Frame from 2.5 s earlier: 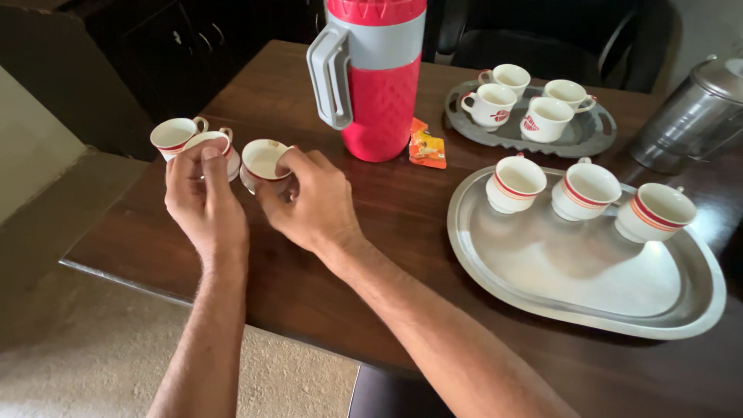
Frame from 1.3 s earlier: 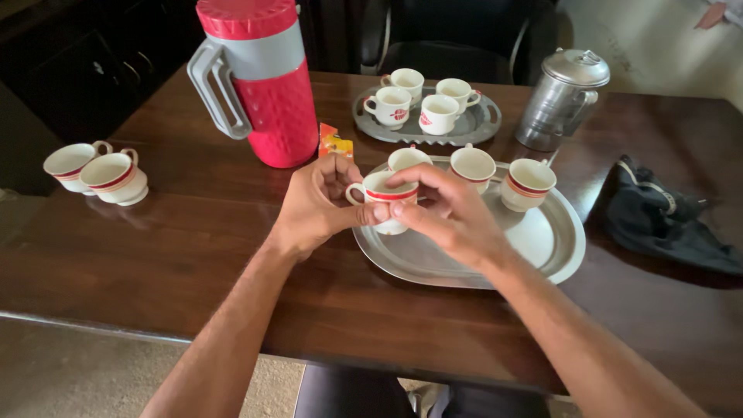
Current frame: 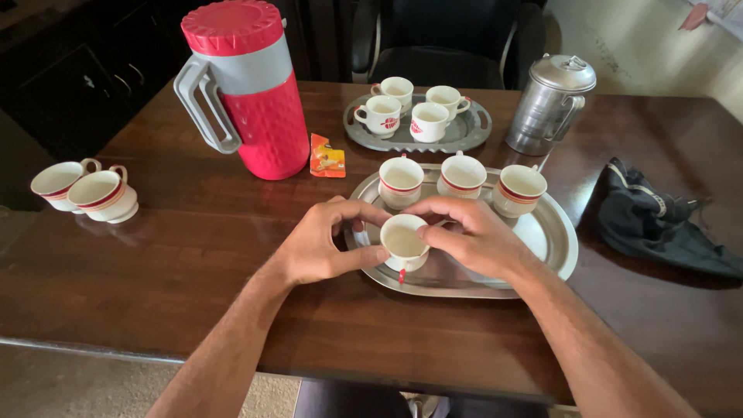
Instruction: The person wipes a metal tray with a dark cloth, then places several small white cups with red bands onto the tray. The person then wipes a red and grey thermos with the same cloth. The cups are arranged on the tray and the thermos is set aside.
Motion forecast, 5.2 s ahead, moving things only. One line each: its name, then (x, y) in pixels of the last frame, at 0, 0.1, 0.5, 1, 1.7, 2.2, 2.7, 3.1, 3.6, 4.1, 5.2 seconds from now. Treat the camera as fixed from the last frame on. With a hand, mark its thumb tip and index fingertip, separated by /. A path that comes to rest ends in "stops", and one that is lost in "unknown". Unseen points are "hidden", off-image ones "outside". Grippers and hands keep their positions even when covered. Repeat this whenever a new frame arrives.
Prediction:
white cup with red band: (104, 197) (104, 197) (104, 197) (104, 197) (104, 197) (104, 197) (104, 197) (104, 197) (104, 197) (104, 197) (121, 180)
left hand: (382, 262)/(388, 225) (380, 262)/(386, 226) (380, 261)/(384, 230) (378, 254)/(384, 228) (377, 262)/(383, 227) (378, 264)/(384, 229) (342, 206)/(349, 195) (253, 182)/(261, 177) (53, 214)/(88, 195) (17, 220)/(68, 201) (103, 215)/(97, 190)
right hand: (422, 235)/(404, 218) (423, 235)/(404, 218) (419, 235)/(403, 216) (413, 225)/(402, 219) (414, 232)/(403, 230) (421, 222)/(406, 225) (435, 194)/(430, 194) (326, 213)/(317, 201) (154, 216)/(153, 192) (102, 227)/(117, 155) (112, 198)/(126, 185)

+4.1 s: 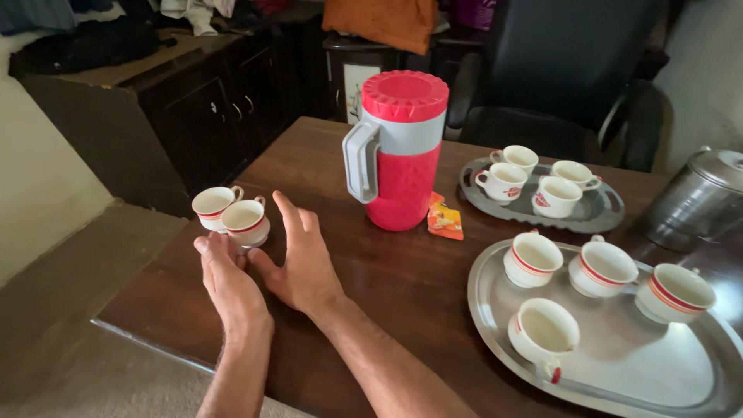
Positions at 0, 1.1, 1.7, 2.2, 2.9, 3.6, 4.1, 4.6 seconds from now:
white cup with red band: (246, 223) (280, 218) (399, 195) (587, 230) (621, 352) (608, 354) (612, 358) (615, 357)
left hand: (198, 241)/(227, 227) (262, 247)/(256, 222) (428, 222)/(393, 188) (596, 263)/(584, 202) (621, 346)/(622, 310) (588, 311)/(578, 310) (589, 304)/(579, 307) (549, 283)/(525, 212)
right hand: (256, 257)/(280, 195) (279, 237)/(290, 226) (393, 211)/(419, 192) (639, 229)/(620, 207) (647, 339)/(643, 332) (629, 348)/(633, 348) (627, 341)/(638, 344) (645, 317)/(716, 238)

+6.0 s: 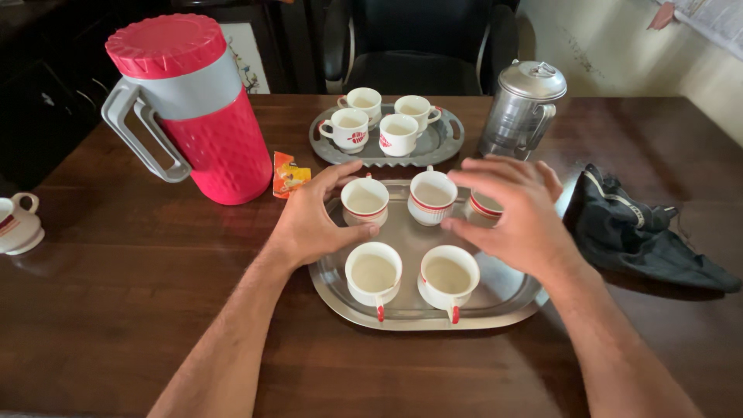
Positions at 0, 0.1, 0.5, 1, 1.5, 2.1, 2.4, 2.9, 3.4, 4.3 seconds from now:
left hand: (373, 232)/(357, 163) (374, 233)/(356, 163) (370, 233)/(357, 161) (370, 239)/(355, 162) (370, 236)/(352, 163) (370, 238)/(349, 163) (371, 238)/(350, 163) (347, 206)/(319, 134) (289, 171)/(267, 127) outside
right hand: (448, 225)/(455, 180) (442, 227)/(446, 195) (441, 223)/(446, 198) (477, 233)/(504, 147) (479, 233)/(510, 156) (477, 233)/(514, 161) (475, 234)/(515, 164) (477, 212)/(516, 144) (420, 181)/(450, 118) outside

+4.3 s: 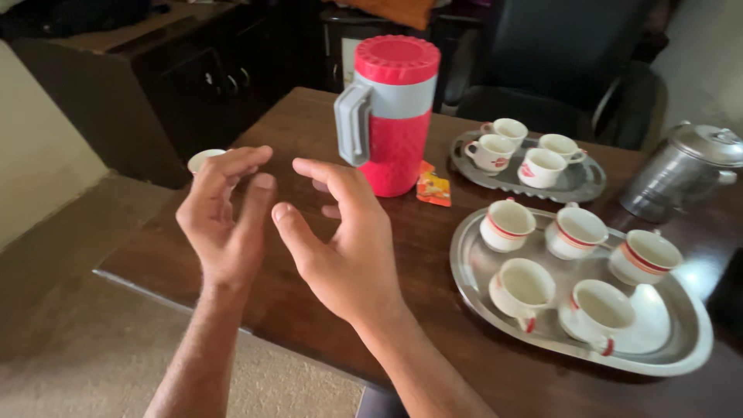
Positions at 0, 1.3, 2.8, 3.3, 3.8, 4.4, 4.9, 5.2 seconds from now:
white cup with red band: (521, 289) (521, 289) (521, 289) (521, 289) (521, 289) (531, 285) (545, 287) (540, 283)
white cup with red band: (206, 163) (235, 179) (406, 177) (587, 203) (657, 288) (651, 310) (655, 316) (657, 316)
left hand: (266, 175)/(261, 149) (174, 151)/(223, 160) (372, 129)/(429, 143) (537, 150)/(556, 160) (518, 189)/(518, 206) (558, 310)/(526, 230) (542, 313)/(540, 251) (509, 306)/(529, 256)
right hand: (277, 213)/(298, 162) (222, 192)/(230, 172) (420, 180)/(447, 158) (606, 221)/(622, 207) (667, 310)/(689, 301) (656, 342)/(675, 303) (655, 348)/(656, 284) (663, 351)/(656, 290)

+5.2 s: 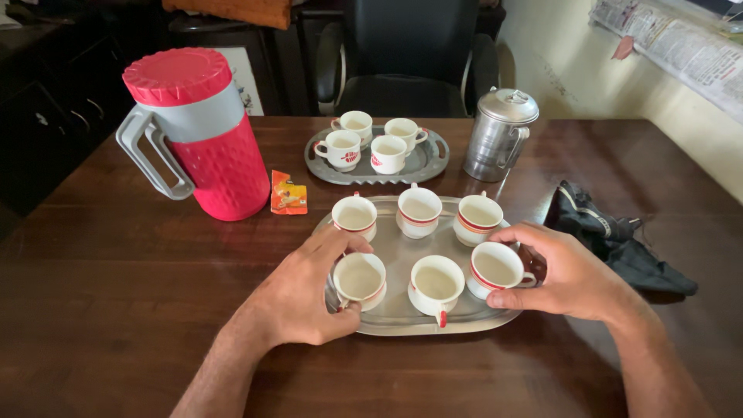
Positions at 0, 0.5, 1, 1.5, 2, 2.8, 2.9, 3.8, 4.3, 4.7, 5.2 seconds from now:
left hand: (351, 308)/(362, 252) (351, 310)/(368, 250) (362, 313)/(366, 246) (407, 311)/(420, 291) (396, 327)/(410, 253) (356, 307)/(376, 242) (356, 307)/(375, 241) (404, 305)/(414, 298) (402, 307)/(415, 248) (323, 238)/(323, 217) (308, 246)/(307, 246)
right hand: (495, 304)/(486, 249) (497, 308)/(484, 248) (496, 311)/(484, 249) (497, 311)/(486, 249) (495, 313)/(486, 252) (495, 311)/(488, 257) (495, 311)/(489, 256) (498, 314)/(486, 248) (500, 311)/(489, 243) (520, 264)/(513, 231) (564, 219)/(581, 200)

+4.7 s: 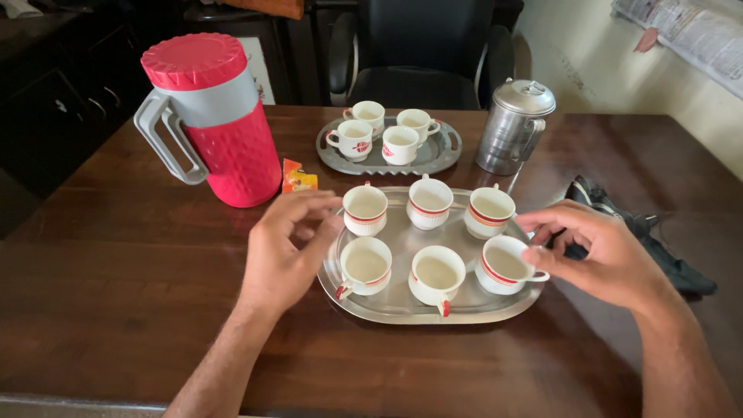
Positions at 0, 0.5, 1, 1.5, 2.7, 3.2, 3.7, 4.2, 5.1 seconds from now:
white cup with red band: (366, 266) (366, 266) (366, 266) (366, 266) (366, 266) (382, 267) (467, 269) (537, 255) (562, 241)
white cup with red band: (437, 275) (437, 275) (437, 275) (437, 275) (437, 275) (450, 274) (533, 277) (601, 266) (626, 253)
white cup with red band: (505, 265) (505, 265) (505, 265) (505, 265) (505, 265) (520, 263) (598, 264) (666, 258) (685, 249)
white cup with red band: (365, 210) (365, 210) (365, 210) (365, 210) (365, 210) (381, 209) (453, 213) (520, 203) (548, 193)
white cup with red band: (428, 203) (428, 203) (428, 203) (428, 203) (428, 203) (444, 203) (514, 205) (578, 198) (604, 189)
white cup with red band: (489, 212) (489, 212) (489, 212) (489, 212) (489, 212) (502, 212) (572, 213) (633, 208) (653, 202)
large oval steel tray: (430, 254) (430, 254) (430, 254) (430, 254) (430, 254) (446, 256) (521, 257) (584, 247) (607, 234)
dark cloth: (633, 236) (633, 236) (626, 239) (659, 258) outside stops
left hand: (333, 225)/(333, 204) (318, 234)/(316, 234) (320, 244)/(317, 225) (318, 250)/(317, 221) (322, 252)/(322, 224) (331, 256)/(331, 223) (412, 265)/(412, 226) (479, 250)/(480, 213) (484, 225)/(475, 209)
right hand: (529, 256)/(523, 223) (576, 213)/(594, 194) (550, 245)/(584, 203) (608, 250)/(631, 236) (555, 232)/(548, 216) (539, 241)/(537, 224) (609, 240)/(607, 228) (676, 236)/(670, 226) (725, 215)/(720, 207)

